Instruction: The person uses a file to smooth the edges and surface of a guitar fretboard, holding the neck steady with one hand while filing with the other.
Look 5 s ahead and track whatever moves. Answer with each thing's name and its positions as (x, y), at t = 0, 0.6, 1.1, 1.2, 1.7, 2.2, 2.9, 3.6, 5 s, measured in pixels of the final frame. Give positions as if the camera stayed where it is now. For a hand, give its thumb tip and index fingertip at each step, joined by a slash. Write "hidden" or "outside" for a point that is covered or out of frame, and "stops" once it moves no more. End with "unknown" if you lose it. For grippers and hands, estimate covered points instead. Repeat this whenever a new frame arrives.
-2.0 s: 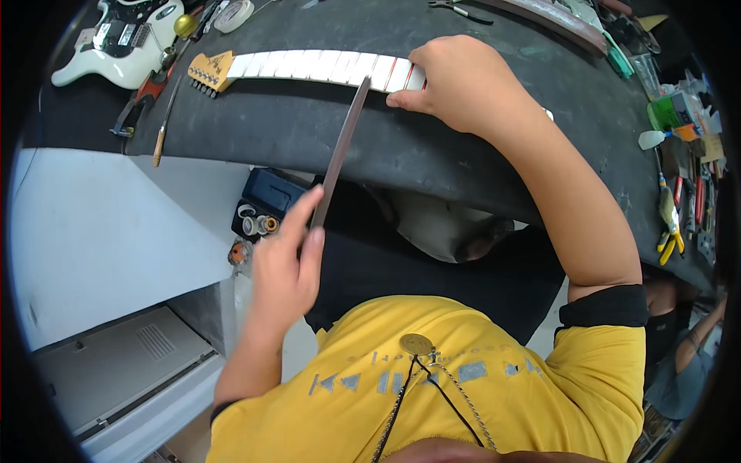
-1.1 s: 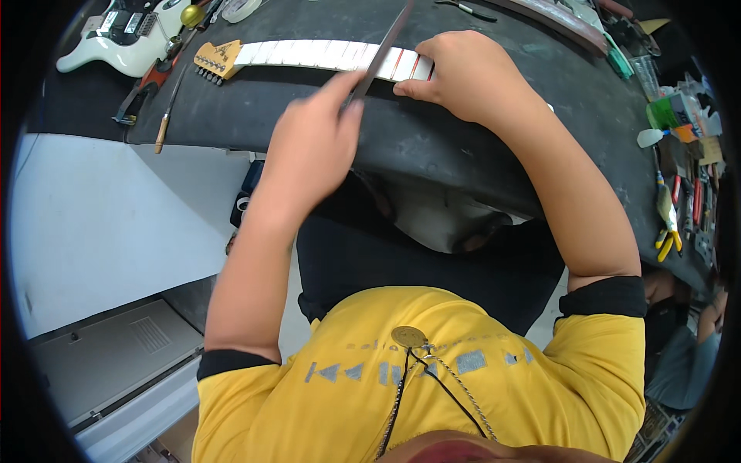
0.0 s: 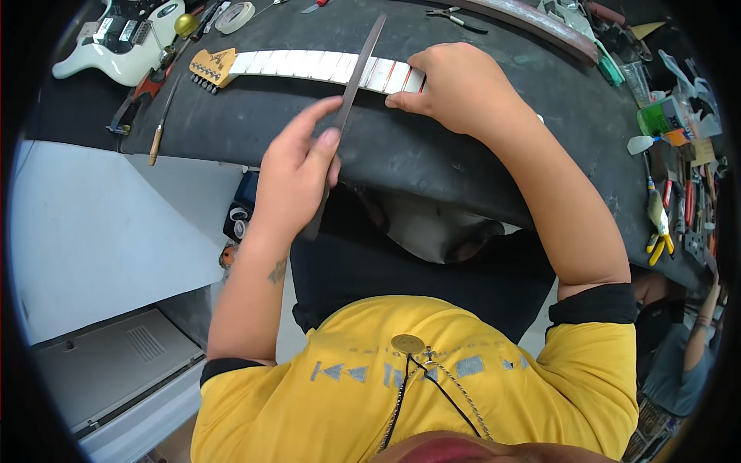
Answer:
long metal file: (342, 118) (319, 195) (321, 200) (335, 151) (324, 177) (319, 204) (323, 184) (356, 93) (354, 102)
left hand: (337, 139)/(340, 110) (311, 214)/(312, 180) (311, 221)/(318, 182) (326, 172)/(334, 135) (314, 198)/(325, 160) (311, 218)/(319, 180) (313, 209)/(320, 171) (353, 102)/(357, 77) (351, 115)/(356, 82)

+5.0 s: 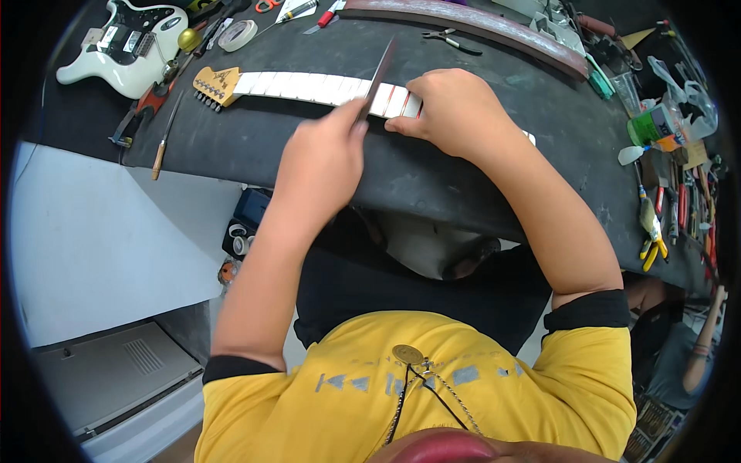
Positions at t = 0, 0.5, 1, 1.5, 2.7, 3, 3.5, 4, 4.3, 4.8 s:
long metal file: (357, 125) (343, 154) (329, 199) (322, 235) (332, 208) (353, 120) (349, 130) (350, 147) (323, 221) (325, 204)
left hand: (354, 137)/(359, 106) (338, 172)/(344, 140) (319, 221)/(327, 186) (314, 250)/(320, 213) (329, 217)/(334, 177) (349, 132)/(352, 105) (351, 142)/(351, 115) (345, 161)/(347, 128) (323, 222)/(328, 183) (322, 215)/(328, 175)

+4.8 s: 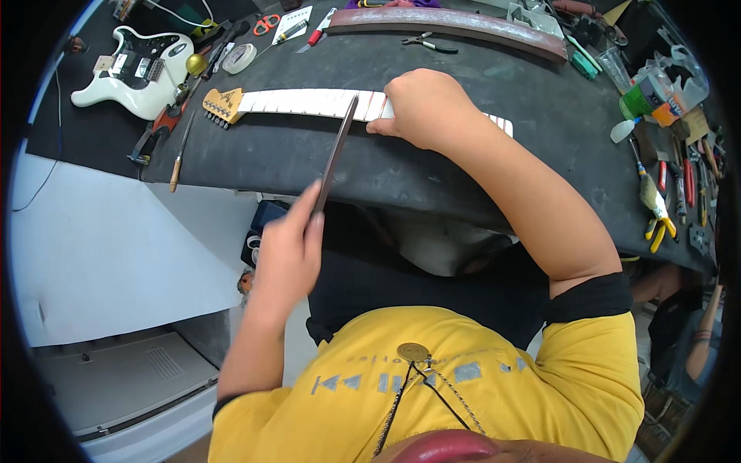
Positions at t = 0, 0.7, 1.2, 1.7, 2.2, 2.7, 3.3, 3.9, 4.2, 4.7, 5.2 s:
long metal file: (320, 205) (322, 207) (317, 225) (322, 212) (328, 196) (340, 161) (328, 190) (337, 149) (321, 215) (328, 185) (284, 193)
left hand: (317, 215)/(321, 179) (320, 216)/(320, 185) (318, 232)/(317, 198) (323, 223)/(322, 188) (327, 213)/(328, 178) (335, 181)/(337, 148) (327, 211)/(327, 178) (334, 168)/(334, 138) (322, 225)/(321, 190) (327, 200)/(329, 166) (290, 216)/(275, 181)

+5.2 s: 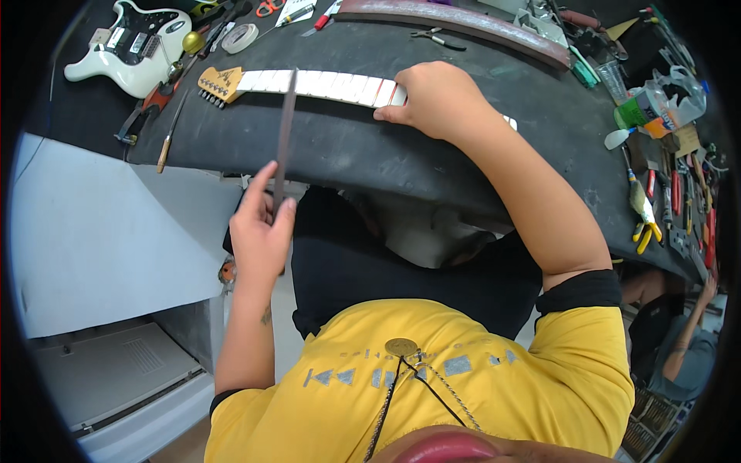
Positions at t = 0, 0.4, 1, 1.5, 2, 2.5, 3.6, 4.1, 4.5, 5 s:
long metal file: (280, 176) (253, 118) (246, 93) (247, 93) (393, 101) (458, 158) (530, 165) (537, 172) stops
left hand: (286, 201)/(272, 164) (271, 122)/(255, 97) (254, 109)/(242, 88) (260, 106)/(247, 85) (403, 126)/(402, 80) (449, 177)/(461, 149) (502, 174)/(530, 157) (509, 188)/(535, 171) (499, 185)/(527, 170) (498, 184)/(527, 169)
right hand: (380, 116)/(416, 103) (404, 133)/(414, 109) (367, 126)/(389, 104) (523, 109)/(535, 114) (529, 151)/(546, 139) (554, 147)/(565, 136) (561, 160)/(569, 155) (572, 162)/(575, 155) stops

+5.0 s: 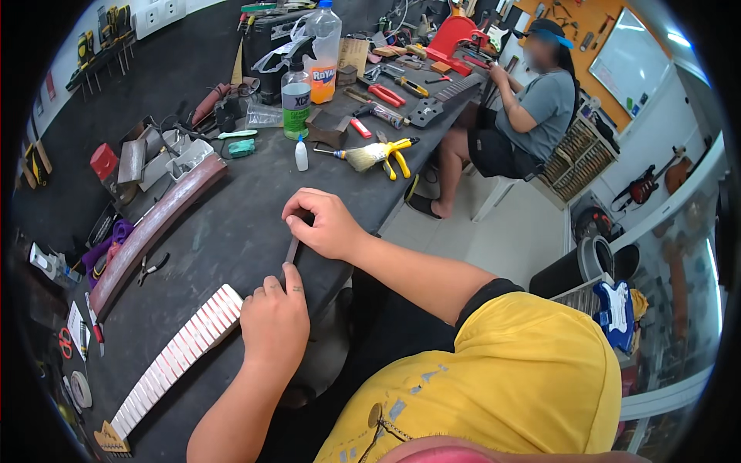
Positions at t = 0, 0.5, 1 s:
long metal file: (288, 262) (292, 266) (293, 335)
left hand: (284, 301)/(283, 268) (288, 302)/(286, 269) (297, 372)/(288, 330)
right hand: (291, 221)/(290, 217) (311, 270)/(300, 225) (328, 287)/(316, 238)

